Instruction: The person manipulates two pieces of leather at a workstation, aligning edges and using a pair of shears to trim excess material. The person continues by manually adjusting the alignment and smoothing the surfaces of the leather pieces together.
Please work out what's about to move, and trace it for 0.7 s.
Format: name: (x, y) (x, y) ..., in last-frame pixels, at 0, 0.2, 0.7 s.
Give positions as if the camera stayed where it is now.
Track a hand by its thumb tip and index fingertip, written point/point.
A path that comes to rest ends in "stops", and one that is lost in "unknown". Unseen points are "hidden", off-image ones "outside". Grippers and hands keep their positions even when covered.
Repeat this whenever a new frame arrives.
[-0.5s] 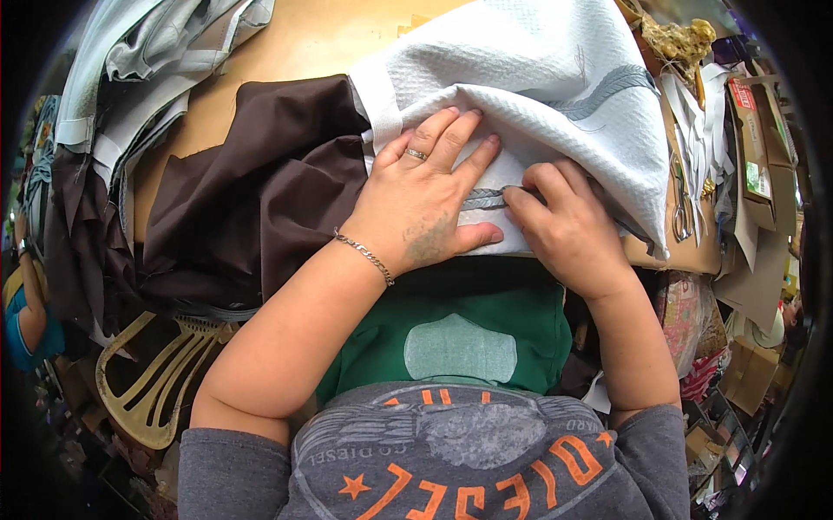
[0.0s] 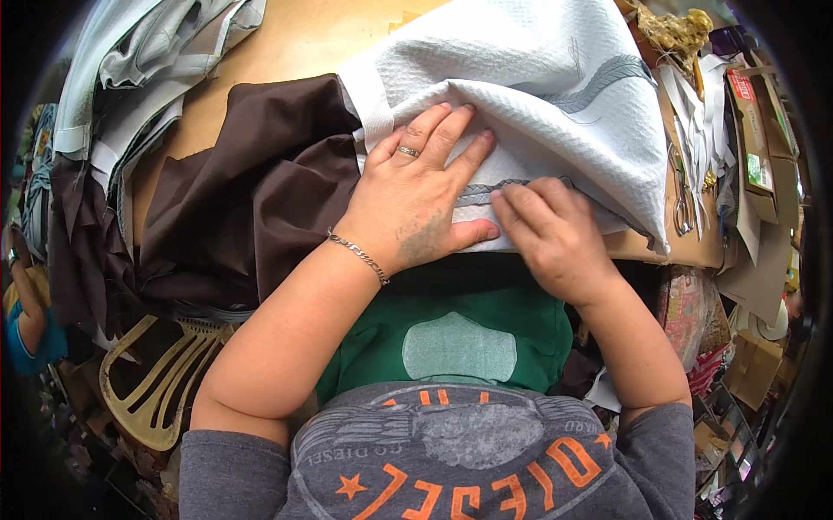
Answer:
left hand: (487, 223)/(490, 140) (484, 220)/(488, 141) (466, 206)/(485, 139)
right hand: (514, 230)/(508, 202) (500, 230)/(495, 196) (488, 238)/(480, 199)

